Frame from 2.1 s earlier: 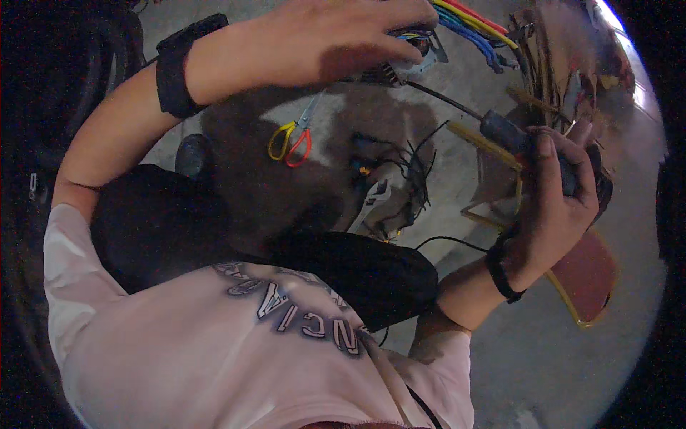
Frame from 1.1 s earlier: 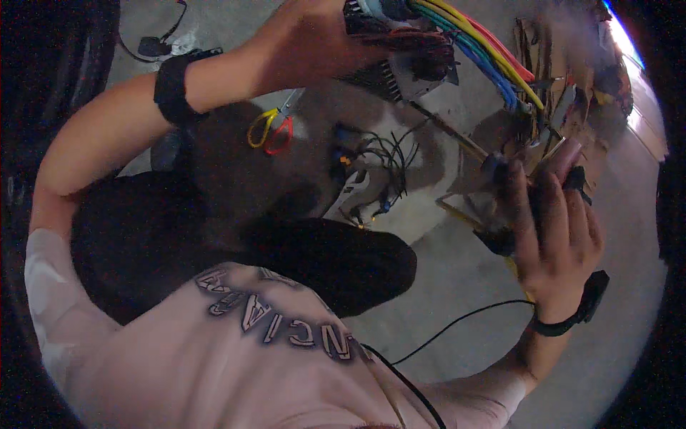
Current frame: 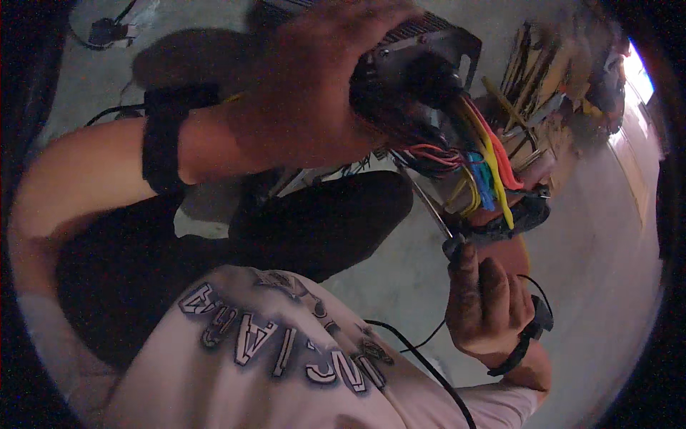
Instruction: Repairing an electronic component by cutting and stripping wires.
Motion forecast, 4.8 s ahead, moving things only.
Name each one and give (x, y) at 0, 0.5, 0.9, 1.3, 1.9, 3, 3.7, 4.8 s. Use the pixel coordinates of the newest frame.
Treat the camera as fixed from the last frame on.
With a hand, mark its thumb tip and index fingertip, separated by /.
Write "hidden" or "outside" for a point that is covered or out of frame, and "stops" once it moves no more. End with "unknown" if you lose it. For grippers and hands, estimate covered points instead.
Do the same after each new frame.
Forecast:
finned metal controller box with colored wires: (402, 64) (430, 80) (446, 102) (428, 96) (440, 80) (432, 114) (422, 116) (378, 109)
screwdriver with black and red handle: (452, 245) (475, 232) (474, 258) (470, 251) (472, 229) (440, 229) (377, 223) (354, 151)
left hand: (414, 135)/outside (420, 124)/(439, 24) (438, 153)/(463, 50) (430, 159)/(442, 45) (441, 129)/(445, 23) (394, 90)/(400, 81) (373, 95)/(390, 84) (367, 108)/(372, 81)
right hand: (476, 265)/(476, 245) (487, 258)/(496, 228) (486, 280)/(492, 260) (471, 274)/(477, 248) (491, 267)/(478, 236) (438, 253)/(451, 226) (379, 241)/(391, 224) (358, 163)/(361, 150)

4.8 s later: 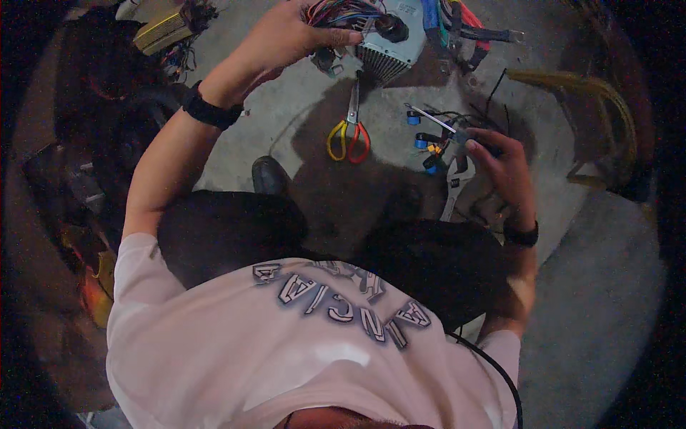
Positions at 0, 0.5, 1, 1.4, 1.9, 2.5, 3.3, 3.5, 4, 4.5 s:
finned metal controller box with colored wires: (392, 41) (400, 38) (404, 38) (404, 21) (408, 16) (396, 44) (416, 55) (414, 50) (417, 56) (417, 58)
screwdriver with black and red handle: (457, 133) (428, 135) (411, 142) (408, 136) (439, 123) (541, 80) (533, 29) (528, 26) (518, 25) (518, 33)
left hand: (359, 39)/(357, 23) (367, 41)/(364, 23) (381, 49)/(377, 22) (391, 64)/(362, 29) (355, 60)/outside (411, 26)/outside (395, 34)/outside (396, 36)/outside (374, 34)/(410, 9) (373, 36)/(413, 11)
right hand: (468, 145)/(467, 131) (431, 145)/(437, 138) (410, 157)/(419, 146) (404, 158)/(416, 146) (435, 147)/(449, 133) (560, 108)/(569, 90) (568, 43)/(566, 23) (560, 32)/(557, 13) (542, 29)/(539, 11) (545, 32)/(543, 16)

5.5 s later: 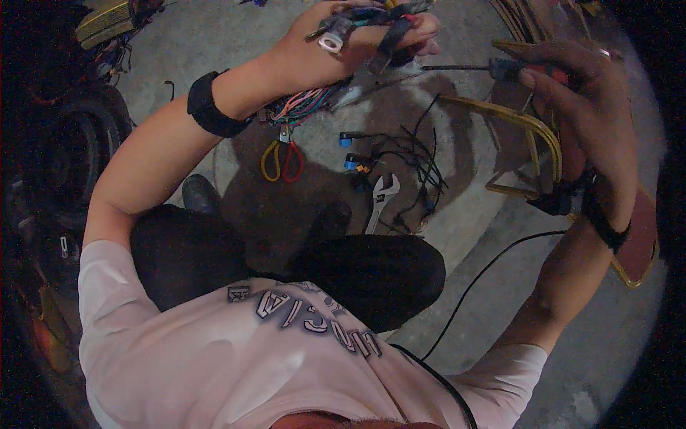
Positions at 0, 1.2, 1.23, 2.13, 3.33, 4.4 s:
screwdriver with black and red handle: (499, 69) (492, 72) (493, 72) (492, 68) (493, 71) (485, 71)
left hand: (385, 55)/(399, 40) (364, 36)/(390, 26) (362, 37)/(390, 26) (360, 6)/(393, 11) (385, 59)/(413, 23) (385, 58)/(413, 21)
right hand: (529, 80)/(527, 60) (516, 62)/(518, 55) (522, 59)/(521, 57) (529, 80)/(529, 54) (555, 100)/(521, 56) (531, 92)/(499, 53)

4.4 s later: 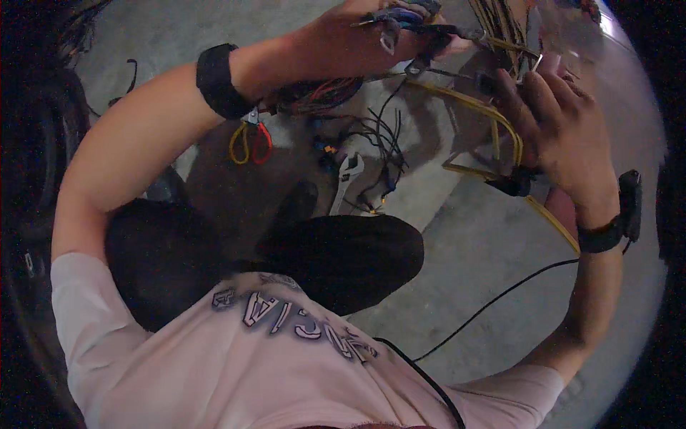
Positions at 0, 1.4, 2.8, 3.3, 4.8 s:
finned metal controller box with colored wires: (377, 66) (361, 81) (364, 66) (367, 62) (378, 64)
screwdriver with black and red handle: (486, 83) (433, 110) (433, 104) (435, 96) (444, 95)
left hand: (402, 59)/(431, 25) (365, 90)/(367, 50) (381, 85)/(372, 58) (381, 81)/(371, 49) (398, 79)/(381, 60)
right hand: (522, 107)/(504, 71) (460, 136)/(444, 110) (459, 138)/(444, 102) (458, 128)/(444, 94) (458, 116)/(459, 108)

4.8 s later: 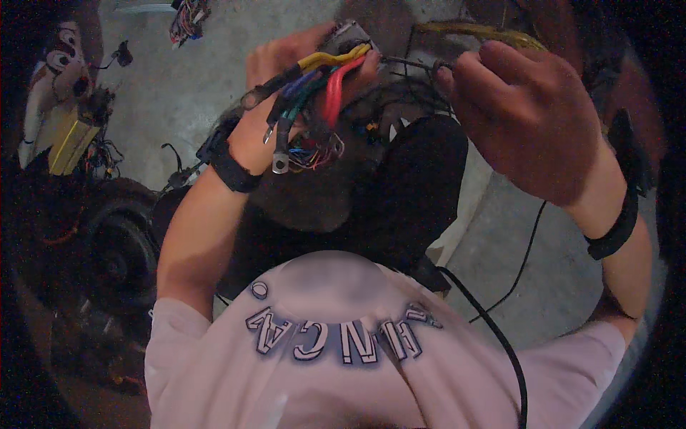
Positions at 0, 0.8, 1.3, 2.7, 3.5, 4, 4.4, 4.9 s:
finned metal controller box with colored wires: (343, 51) (341, 43) (353, 38) (255, 57) (240, 61) (227, 59) (218, 63) (253, 65)
screwdriver with black and red handle: (437, 71) (460, 79) (453, 63) (364, 83) (357, 88) stops
left hand: (375, 61)/(347, 43) (375, 55)/(344, 28) (392, 47)/(360, 30) (183, 9)/(199, 2) (171, 21)/(170, 23) (130, 22)/(138, 19) (118, 33)/(114, 32) (176, 31)/(176, 25)
right hand: (467, 99)/(465, 85) (479, 83)/(468, 66) (489, 82)/(482, 62) (380, 99)/(383, 85) (372, 100)/(378, 88) stops

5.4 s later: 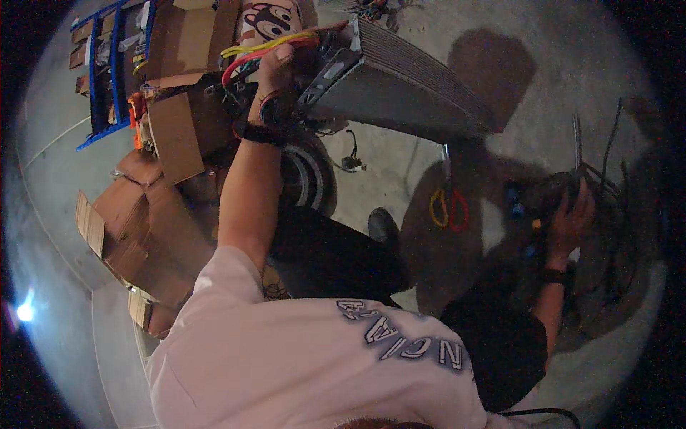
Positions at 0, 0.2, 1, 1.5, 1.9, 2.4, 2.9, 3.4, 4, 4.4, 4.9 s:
finned metal controller box with colored wires: (391, 86) (390, 87) (406, 112) (453, 104) (443, 117) (500, 132) (450, 155) (456, 156) (471, 159) (467, 159) (463, 158)
screwdriver with black and red handle: (578, 174) (577, 174) (558, 158) (560, 160) (565, 144) (569, 127) stops
left hand: (289, 41)/(325, 29) (286, 41)/(318, 31) (386, 90)/(403, 70) (403, 104)/(408, 78) (426, 123)/(432, 94) (484, 147)/(469, 92) (429, 138)/(446, 155) (439, 160)/(442, 166) (433, 144)/(437, 142) (430, 148)/(431, 142) (428, 130)/(432, 133)
right hand: (567, 191)/(581, 177) (568, 189)/(581, 176) (547, 174)/(558, 159) (545, 173)/(554, 158) (512, 120)/(518, 124) (539, 128)/(529, 136) (471, 177)/(475, 170) (464, 205)/(489, 176) (479, 192)/(497, 173) (476, 193)/(495, 171) (469, 191)/(490, 169)

